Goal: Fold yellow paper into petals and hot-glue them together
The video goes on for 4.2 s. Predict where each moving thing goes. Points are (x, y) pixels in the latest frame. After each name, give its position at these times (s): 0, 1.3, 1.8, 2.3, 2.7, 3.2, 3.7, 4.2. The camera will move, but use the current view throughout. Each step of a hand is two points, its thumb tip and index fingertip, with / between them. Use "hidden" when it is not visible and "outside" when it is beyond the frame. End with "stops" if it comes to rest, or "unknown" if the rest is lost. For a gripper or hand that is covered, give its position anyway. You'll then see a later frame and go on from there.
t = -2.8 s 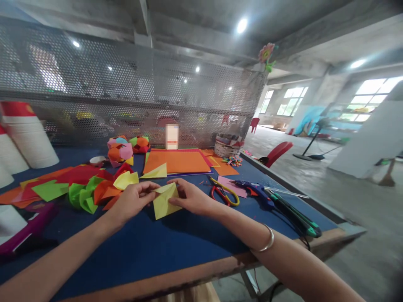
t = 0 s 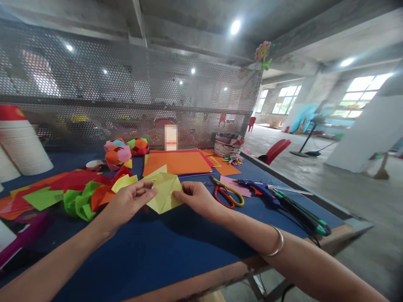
yellow folded paper: (163, 192) (168, 197) (167, 194) (168, 195) (169, 198) (169, 205) (169, 209) (168, 202)
right hand: (173, 194)/(176, 200) (171, 200)/(170, 200) (169, 197)/(171, 201) (171, 198)/(172, 202) (173, 201)/(168, 199) (175, 208)/(169, 212) (171, 210)/(173, 214) (175, 203)/(169, 200)

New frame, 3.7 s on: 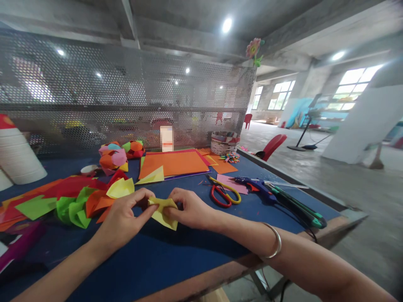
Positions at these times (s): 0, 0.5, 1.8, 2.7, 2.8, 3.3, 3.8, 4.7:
yellow folded paper: (164, 211) (163, 203) (160, 193) (153, 209) (154, 207) (155, 203) (155, 208) (152, 210)
left hand: (157, 204)/(154, 204) (158, 207)/(162, 206) (164, 206)/(154, 219) (161, 205)/(158, 205) (164, 206)/(160, 208) (166, 209)/(161, 211) (167, 210)/(161, 207) (163, 214)/(160, 212)
right hand: (167, 212)/(170, 216) (171, 204)/(165, 202) (164, 199)/(163, 203) (162, 210)/(167, 217) (163, 208)/(168, 214) (165, 204)/(168, 210) (164, 209)/(168, 215) (163, 210)/(162, 210)

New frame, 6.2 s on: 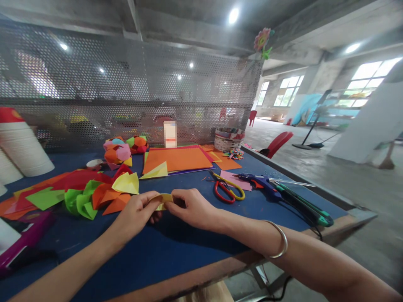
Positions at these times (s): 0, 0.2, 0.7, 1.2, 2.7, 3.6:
yellow folded paper: (162, 200) (159, 200) (159, 197) (161, 197) (164, 192) (158, 200)
right hand: (166, 205)/(178, 211) (165, 205)/(175, 213) (169, 202)/(176, 209) (169, 200)/(175, 208) (171, 195)/(181, 202) (169, 205)/(174, 213)

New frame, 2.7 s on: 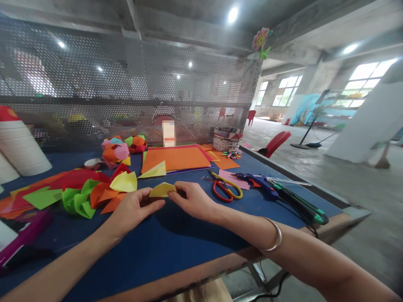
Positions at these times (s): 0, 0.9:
yellow folded paper: (162, 190) (156, 199)
right hand: (169, 194)/(179, 200) (167, 203)/(172, 212)

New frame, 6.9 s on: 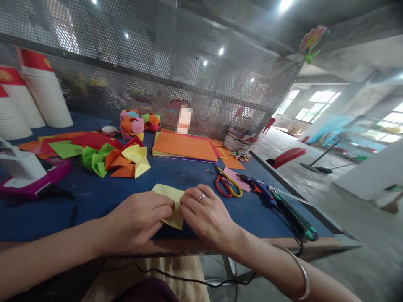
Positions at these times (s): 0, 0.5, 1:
yellow folded paper: (170, 203) (171, 197) (175, 193)
left hand: (162, 216)/(170, 224) (126, 226)/(147, 218) (164, 276)/(196, 262)
right hand: (181, 207)/(182, 214) (186, 203)/(186, 211) (186, 200)/(185, 208)

